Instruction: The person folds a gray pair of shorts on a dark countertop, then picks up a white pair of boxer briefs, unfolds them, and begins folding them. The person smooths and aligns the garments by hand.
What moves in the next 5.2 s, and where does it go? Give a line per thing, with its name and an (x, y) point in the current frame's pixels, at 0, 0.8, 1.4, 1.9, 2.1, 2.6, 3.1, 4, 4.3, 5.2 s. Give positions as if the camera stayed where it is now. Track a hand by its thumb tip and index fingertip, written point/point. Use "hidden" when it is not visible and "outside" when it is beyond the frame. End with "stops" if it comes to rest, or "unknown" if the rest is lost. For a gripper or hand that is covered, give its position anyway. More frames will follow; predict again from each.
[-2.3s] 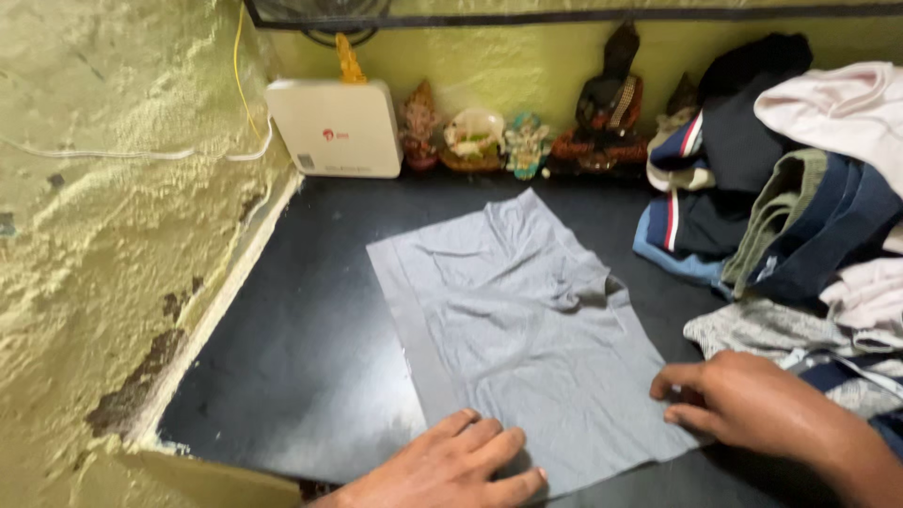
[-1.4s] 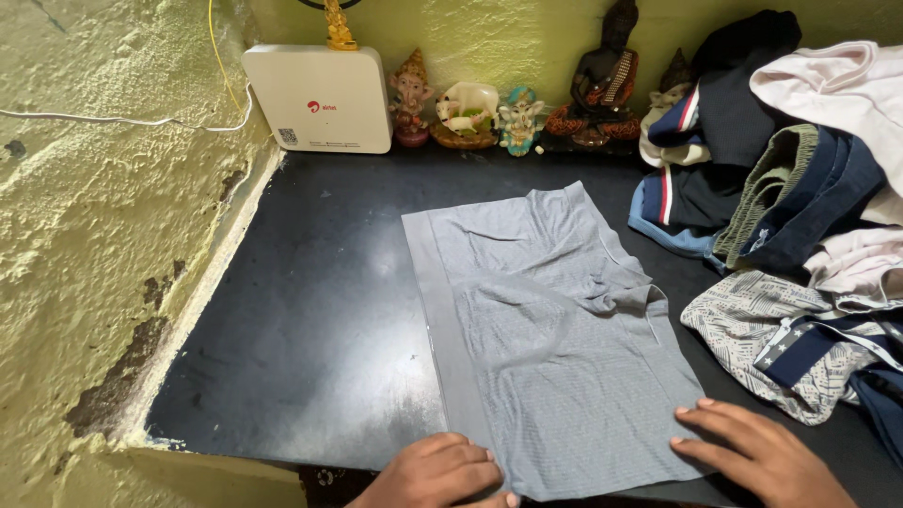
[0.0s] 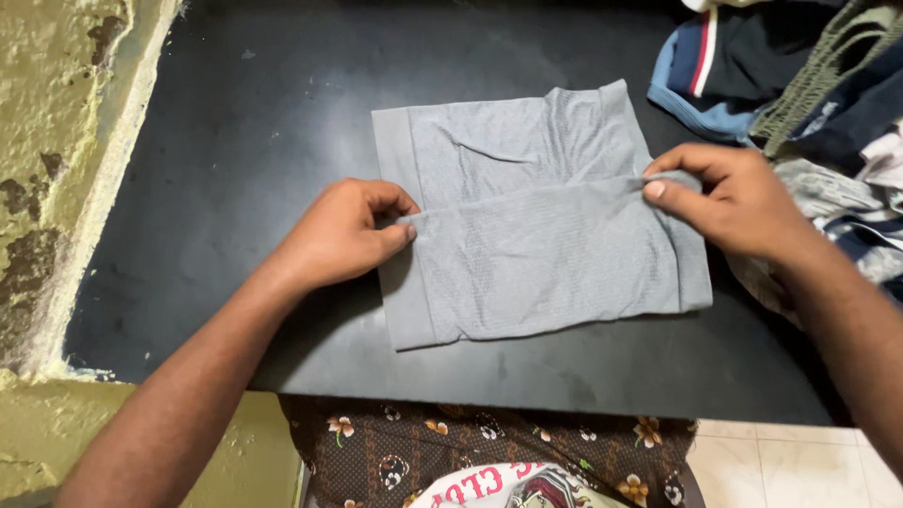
left hand: (412, 230)/(417, 221) (423, 233)/(422, 209) (402, 231)/(412, 221) (407, 225)/(413, 217) (406, 231)/(410, 218) (413, 242)/(422, 221) (406, 172)/(402, 134) (398, 122)/(395, 112) (400, 127)/(401, 116) (382, 100)/(383, 103)
right hand: (645, 193)/(639, 183) (671, 200)/(643, 190) (657, 220)/(654, 204) (646, 221)/(644, 205) (649, 224)/(645, 209) (648, 228)/(650, 214) (674, 115)/(666, 108) (632, 95)/(634, 79) (635, 103)/(635, 76) (655, 87)/(662, 60)

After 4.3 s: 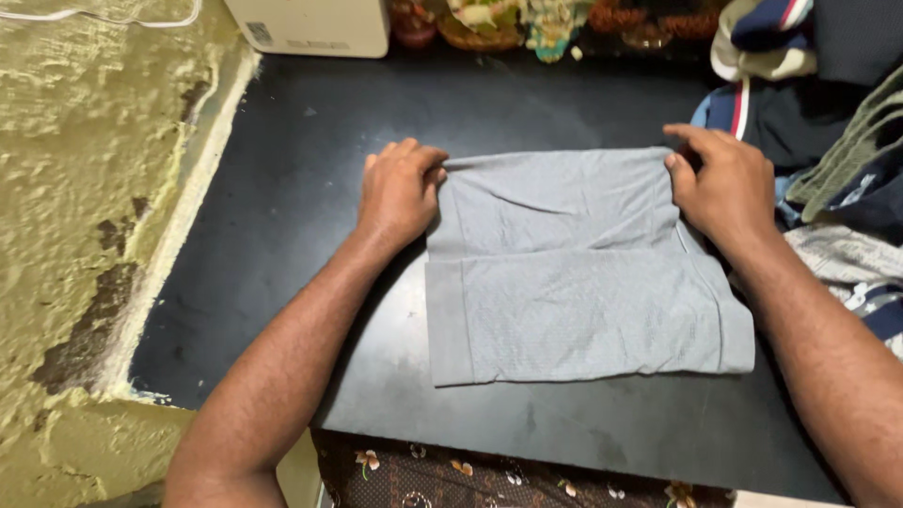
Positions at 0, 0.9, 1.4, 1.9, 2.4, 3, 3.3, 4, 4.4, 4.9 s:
gray shorts: (581, 264) (579, 251) (569, 261) (575, 272) (571, 265) (552, 265) (552, 262) (618, 140) (624, 205) (632, 216)
left hand: (442, 172)/(444, 162) (428, 149)/(429, 151) (421, 267)/(423, 246) (437, 331)/(439, 315) (450, 320)/(460, 318) (435, 330)/(439, 316) (444, 324)/(448, 313) (594, 11)/outside (598, 37)/(631, 11) (642, 80)/(655, 13)
right hand: (671, 158)/(671, 133) (691, 146)/(699, 120) (729, 230)/(715, 216) (726, 301)/(716, 287) (702, 279)/(682, 253) (692, 310)/(663, 281) (695, 295)/(667, 271) (732, 256)/(717, 235) (718, 212)/(716, 143) (654, 96)/(657, 52)

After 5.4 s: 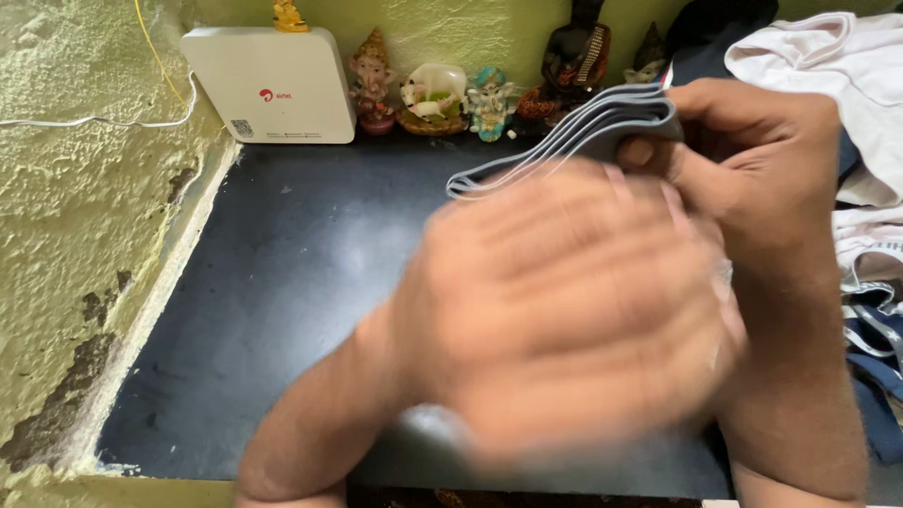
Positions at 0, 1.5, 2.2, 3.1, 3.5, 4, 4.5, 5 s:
gray shorts: (586, 141) (588, 274) (385, 193) (518, 244) (523, 298) (539, 307) stops
left hand: (620, 274)/(679, 275) (576, 120)/(552, 120) (288, 61)/(272, 53) (548, 323)/(557, 319) (559, 430)/(561, 413) (563, 480)/(589, 378) (578, 433)/(586, 365) (564, 311)/(585, 270)
right hand: (627, 142)/(635, 103) (539, 195)/(549, 166) (528, 289)/(508, 271) (564, 193)/(540, 169) (507, 219)/(500, 186) (469, 237)/(463, 200) (548, 275)/(521, 220) (589, 462)/(531, 373)

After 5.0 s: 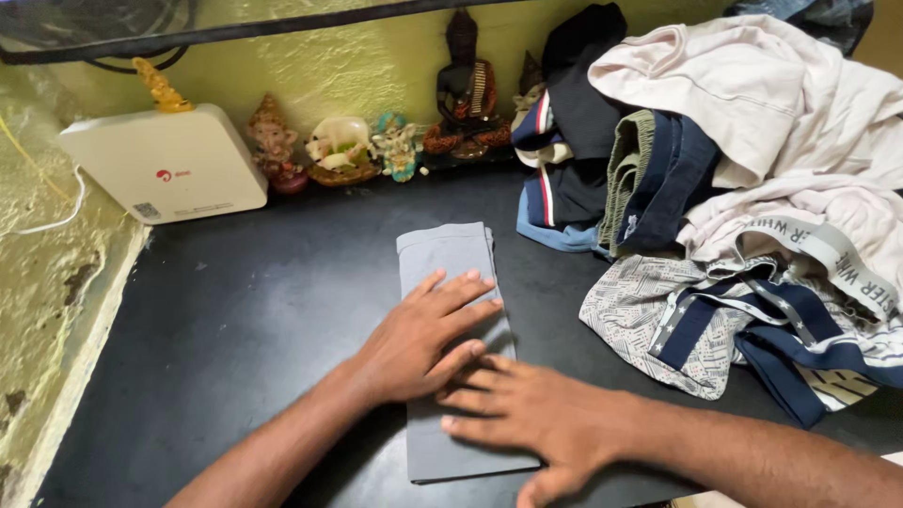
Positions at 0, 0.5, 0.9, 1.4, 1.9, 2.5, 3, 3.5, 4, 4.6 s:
gray shorts: (460, 350) (460, 350) (460, 350) (449, 355) (454, 373) (450, 356) (468, 386) (479, 370) stops
left hand: (477, 350)/(491, 304) (493, 312)/(493, 247) (461, 373)/(474, 310) (462, 503)/(453, 494) outside/(447, 498) (450, 423)/(469, 396) (448, 446)/(467, 421) (419, 311)/(417, 294) (412, 316)/(417, 309) (411, 322)/(410, 298)
right hand: (521, 507)/(451, 424) (528, 492)/(457, 442) (525, 492)/(451, 445) (518, 506)/(498, 461) outside/(502, 501) (532, 421)/(505, 367) (557, 454)/(515, 383) (487, 312)/(476, 285) (488, 307)/(480, 287) (477, 302)/(470, 273)

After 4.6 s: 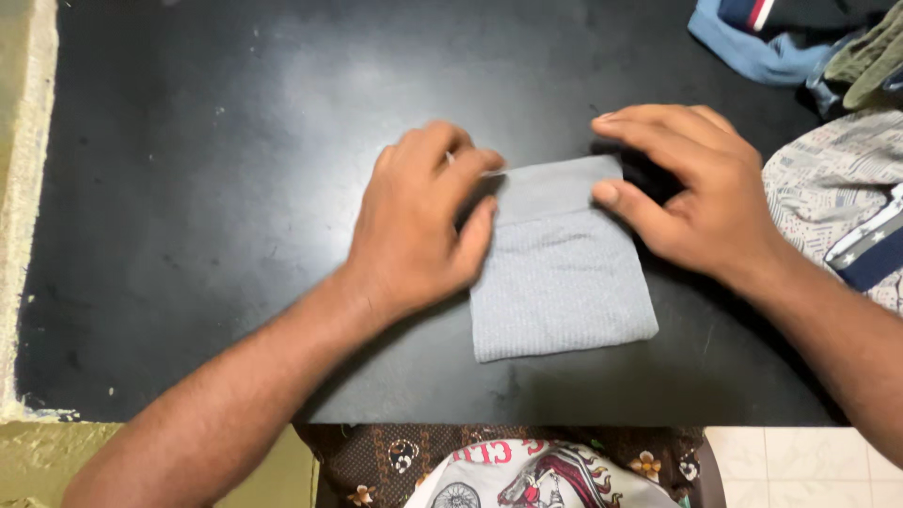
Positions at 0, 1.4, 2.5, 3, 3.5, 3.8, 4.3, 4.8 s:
gray shorts: (559, 261) (555, 312) (597, 345) (559, 325) (480, 230) (468, 263) (417, 230) (58, 339)
left hand: (488, 202)/(495, 163) (503, 254)/(472, 197) (548, 365)/(549, 211) (522, 314)/(535, 258) (434, 289)/(494, 270) (467, 270)/(438, 194) (483, 295)/(478, 218) (213, 390)/(141, 332)
right hand: (601, 189)/(604, 135) (582, 274)/(585, 182) (615, 332)/(593, 258) (623, 309)/(612, 240) (648, 229)/(639, 187) (631, 223)/(627, 189) (569, 288)/(559, 234) (536, 304)/(518, 248)

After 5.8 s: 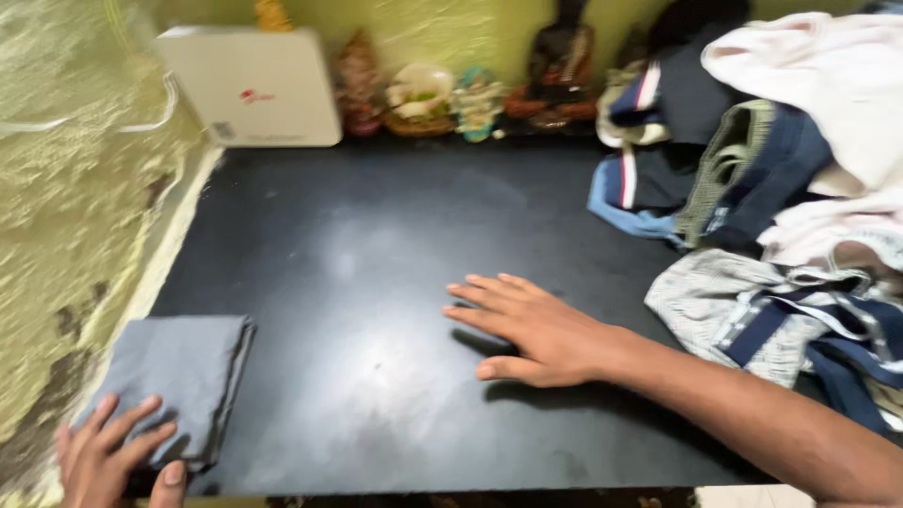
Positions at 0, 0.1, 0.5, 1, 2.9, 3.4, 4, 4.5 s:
white boxer briefs with gray lettered waistband: (840, 240) (840, 240) (840, 240) (840, 240) outside (769, 135) (537, 195) (459, 151)
left hand: (188, 449)/(173, 422) (246, 424)/(236, 404) (574, 318)/(566, 305) (619, 262)/(620, 258) (639, 347)/(663, 309) (693, 271)/(658, 144) (489, 67)/(497, 79) outside/(273, 4)
right hand: (478, 379)/(445, 313) (533, 365)/(506, 301) (592, 311)/(589, 269) (626, 268)/(622, 239) outside outside (690, 145)/(665, 104) (678, 185)/(720, 156)

